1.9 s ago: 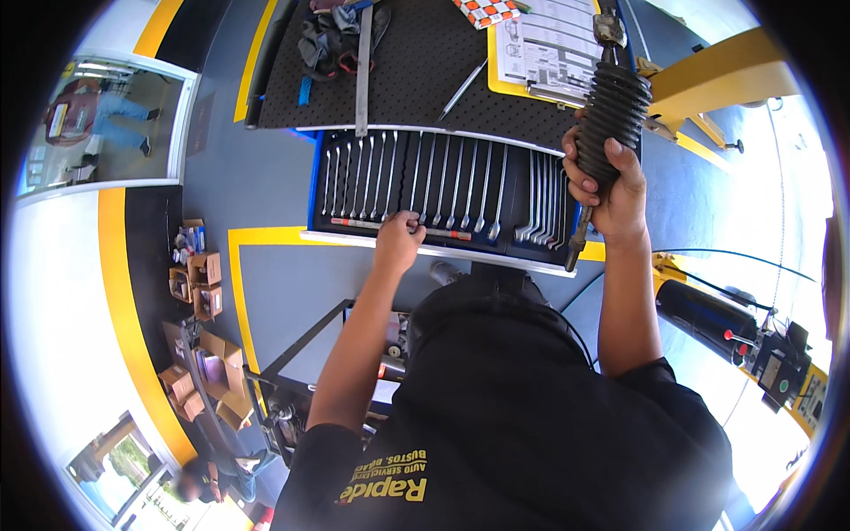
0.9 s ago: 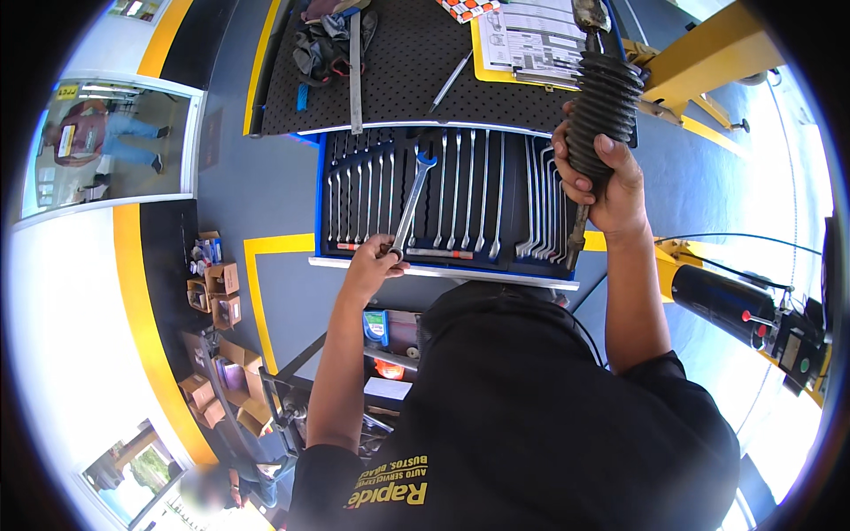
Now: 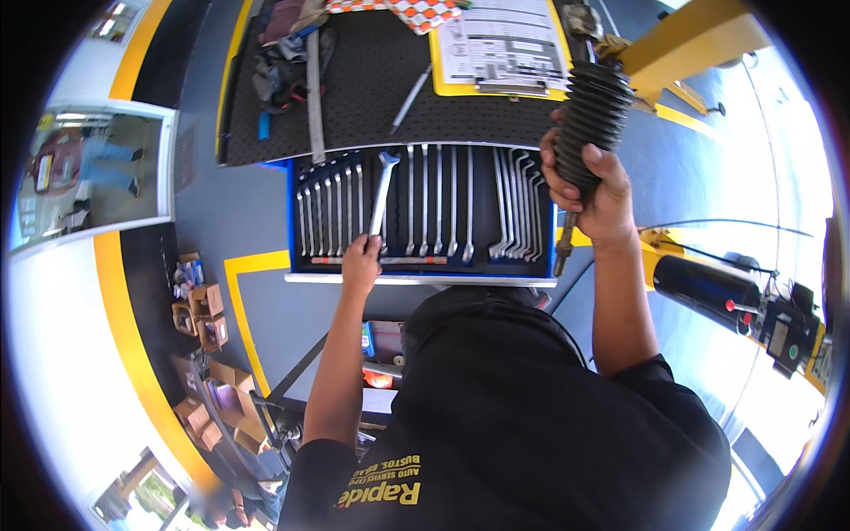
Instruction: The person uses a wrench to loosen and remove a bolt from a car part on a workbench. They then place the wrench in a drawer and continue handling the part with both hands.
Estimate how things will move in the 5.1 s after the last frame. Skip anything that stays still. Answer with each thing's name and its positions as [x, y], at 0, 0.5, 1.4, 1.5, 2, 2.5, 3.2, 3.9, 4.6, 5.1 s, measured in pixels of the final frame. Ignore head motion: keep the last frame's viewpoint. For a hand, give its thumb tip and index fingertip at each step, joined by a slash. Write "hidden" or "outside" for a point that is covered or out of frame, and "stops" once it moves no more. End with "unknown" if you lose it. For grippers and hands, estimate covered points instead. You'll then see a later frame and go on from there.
tie rod with black ribbed rubber boot: [591, 122] [577, 127] [590, 126] [592, 125] [580, 120] [590, 139] [594, 124] [598, 116] [480, 115] [420, 309]
silver combination wrench: [410, 199] [410, 199] [410, 199] [410, 199] [410, 199] [410, 199] [409, 195] [396, 234] [396, 368] [365, 425]
left hand: [374, 238]/[374, 250] [387, 220]/[391, 227] [395, 215]/[387, 212] [389, 210]/[385, 213] [386, 218]/[376, 216] [393, 222]/[386, 217] [407, 246]/[394, 240] [410, 210]/[404, 220] [428, 337]/[421, 292] [417, 393]/[406, 348]
right hand: [592, 145]/[550, 116] [577, 147]/[539, 116] [592, 146]/[553, 120] [593, 145]/[555, 119] [583, 140]/[546, 118] [595, 159]/[555, 135] [595, 141]/[554, 117] [595, 129]/[561, 126] [483, 137]/[411, 113] [548, 424]/[298, 244]

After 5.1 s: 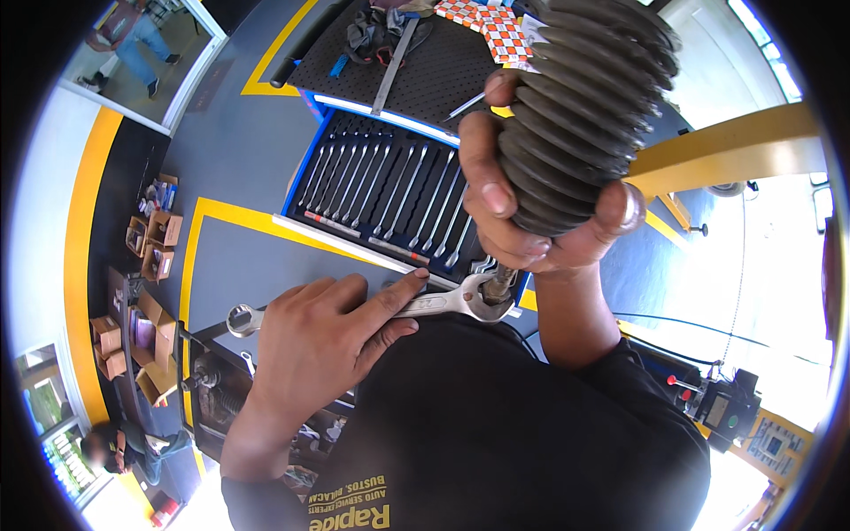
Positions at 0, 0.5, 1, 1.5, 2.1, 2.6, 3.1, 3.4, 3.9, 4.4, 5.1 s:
tie rod with black ribbed rubber boot: [578, 119] [547, 101] [345, 98] [200, 261] [302, 466] [327, 493] [302, 507] [286, 500] [286, 472] [300, 461] [301, 461]
silver combination wrench: [379, 309] [360, 306] [337, 310] [342, 394] [380, 512] [376, 504] [352, 516] [334, 519] hidden hidden hidden
black-handled adjustable wrench: hidden hidden [282, 411] [282, 411] [282, 411] [297, 433] [281, 416] [241, 466] [255, 468] [272, 456] [267, 450]
left hand: [408, 328]/[419, 272] [399, 323]/[410, 268] [376, 318]/[365, 275] [358, 306]/[307, 286] [335, 448]/[323, 462] [346, 514]/[348, 507] outside outside/[327, 525] [302, 494]/[310, 488] [302, 477]/[309, 472] [287, 467]/[299, 466]
right hand: [640, 204]/[467, 85] [626, 187]/[442, 74] [400, 90]/[303, 108] [195, 238]/[204, 291] [295, 474]/[318, 465] [311, 425]/[302, 425] [283, 401]/[283, 403] [246, 444]/[253, 440] [272, 452]/[275, 443] [287, 449]/[291, 440] [277, 442]/[281, 435]

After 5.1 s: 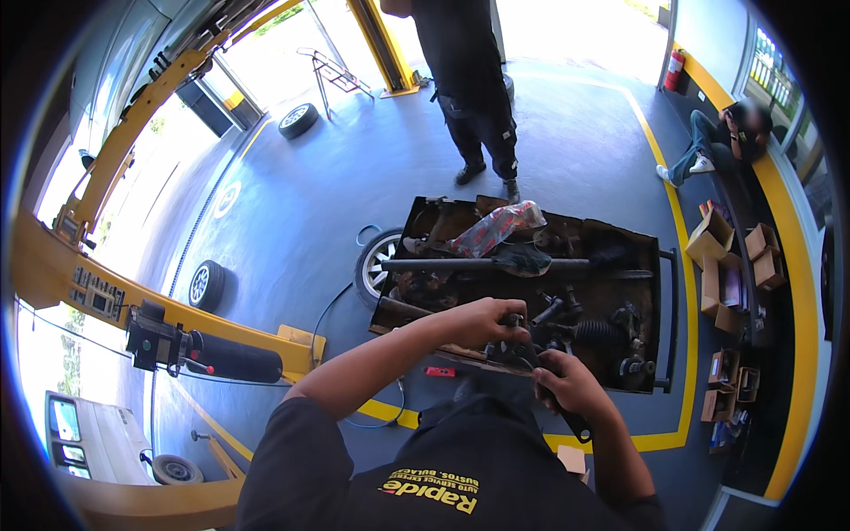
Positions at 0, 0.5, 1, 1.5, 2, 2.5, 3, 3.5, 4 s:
tie rod with black ribbed rubber boot: [511, 345] [526, 335] [523, 340] [524, 336] [520, 333] [524, 333] [519, 323] [506, 333] [535, 323]
silver combination wrench: hidden [449, 359] [450, 349] [443, 341] [446, 349] [483, 366] [484, 346] [525, 355] [471, 289]
black-handled adjustable wrench: [542, 374] [524, 362] [499, 360] [502, 358] [510, 359] [504, 353] [505, 353] [516, 352] [527, 350]
left hand: [526, 339]/[517, 329] [526, 313]/[520, 311] [492, 328]/[499, 313] [499, 323]/[506, 315] [508, 312]/[513, 306] [507, 301]/[508, 301] [461, 424]/[476, 394] [563, 421]/[568, 406] [431, 265]/[417, 279]
right hand: [536, 371]/[534, 371] [522, 363]/[522, 363] [502, 368]/[502, 364] [510, 369]/[510, 367] [514, 359]/[514, 356] [500, 352]/[502, 346] [504, 344]/[504, 338] [486, 368]/[487, 352] [529, 354]/[526, 349]

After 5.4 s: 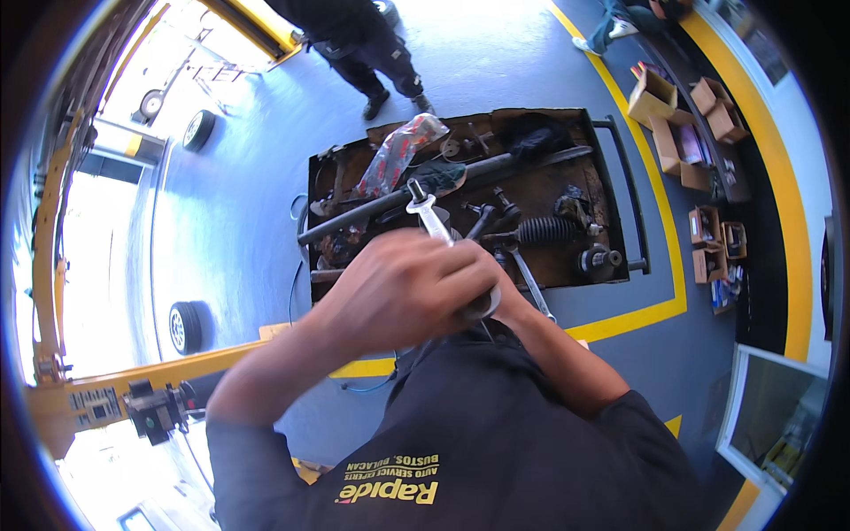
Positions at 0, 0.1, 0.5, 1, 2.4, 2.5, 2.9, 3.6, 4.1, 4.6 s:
tie rod with black ribbed rubber boot: [442, 223] [443, 230] [445, 260] [440, 263] [447, 261] [446, 259] [446, 260] [441, 267] [433, 276] [436, 273]
silver combination wrench: [445, 239] [432, 210] [389, 123] [444, 240] [439, 220] stops
black-handled adjustable wrench: [444, 268] [442, 268] [452, 285] [460, 284] [471, 286] [472, 284] [473, 282] [471, 287] [458, 301] [449, 300]
left hand: [467, 292]/[483, 271] [527, 187]/[514, 161] [332, 118]/[335, 130] [386, 238]/[377, 229] [443, 240]/[434, 222] [442, 239]/[432, 223] [438, 238]/[426, 216] [436, 249]/[432, 224] [431, 252]/[417, 230] [425, 263]/[420, 236]
right hand: [445, 265]/[444, 258] [440, 280]/[437, 272] [453, 298]/[451, 287] [456, 300]/[456, 291] [463, 295]/[465, 283] [463, 294]/[465, 281] [467, 290]/[470, 276] [464, 297]/[466, 284] [452, 306]/[455, 296] [447, 308]/[448, 296]

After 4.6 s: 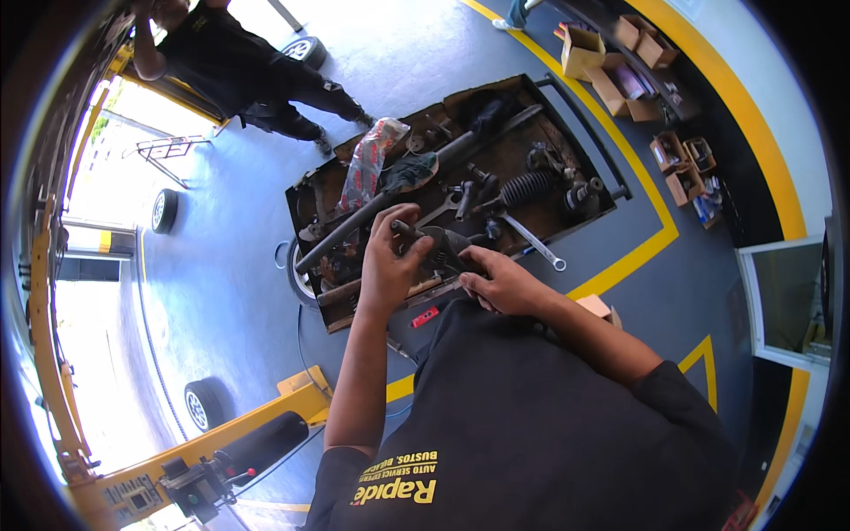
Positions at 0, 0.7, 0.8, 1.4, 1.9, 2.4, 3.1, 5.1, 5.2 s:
tie rod with black ribbed rubber boot: [441, 247] [440, 241] [440, 243] [450, 235] [451, 244] [453, 248] [450, 245] [449, 227] [449, 227]
black-handled adjustable wrench: [461, 271] [457, 264] [456, 264] [468, 261] [464, 269] [466, 271] [468, 268] [474, 249] [473, 248]
left hand: [428, 238]/[416, 216] [407, 222]/[394, 199] [415, 223]/[401, 204] [414, 227]/[399, 197] [397, 224]/[395, 198] [425, 231]/[413, 208] [428, 230]/[416, 207] [406, 238]/[394, 198] [407, 235]/[395, 194]
right hand: [462, 277]/[458, 268] [458, 272]/[455, 260] [457, 272]/[452, 258] [467, 269]/[463, 258] [465, 279]/[460, 268] [465, 282]/[459, 267] [469, 280]/[467, 268] [478, 261]/[473, 253] [478, 260]/[473, 250]

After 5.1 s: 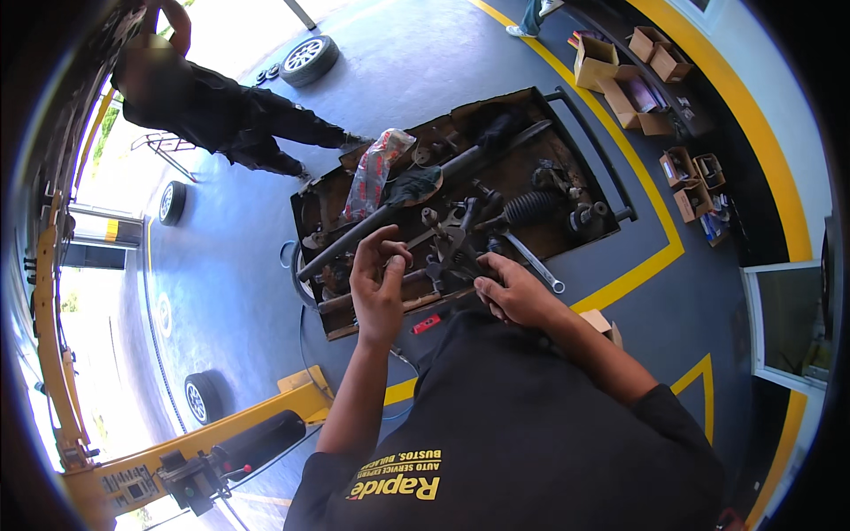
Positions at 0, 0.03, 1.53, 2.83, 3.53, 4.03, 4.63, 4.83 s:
black-handled adjustable wrench: [473, 269] [472, 269] [474, 268] [464, 278] [495, 274] [495, 269] [492, 273] [487, 275]
left hand: [405, 258]/[395, 218] [405, 256]/[395, 214] [422, 236]/[418, 195] [425, 227]/[428, 206] [442, 215]/[445, 188] [450, 202]/[446, 181] [443, 209]/[447, 188] [435, 207]/[438, 189]
right hand: [475, 283]/[472, 273] [476, 282]/[472, 271] [474, 277]/[469, 269] [463, 285]/[460, 276] [479, 265]/[477, 260] [478, 258]/[477, 254] [476, 263]/[474, 260] [475, 267]/[473, 263]

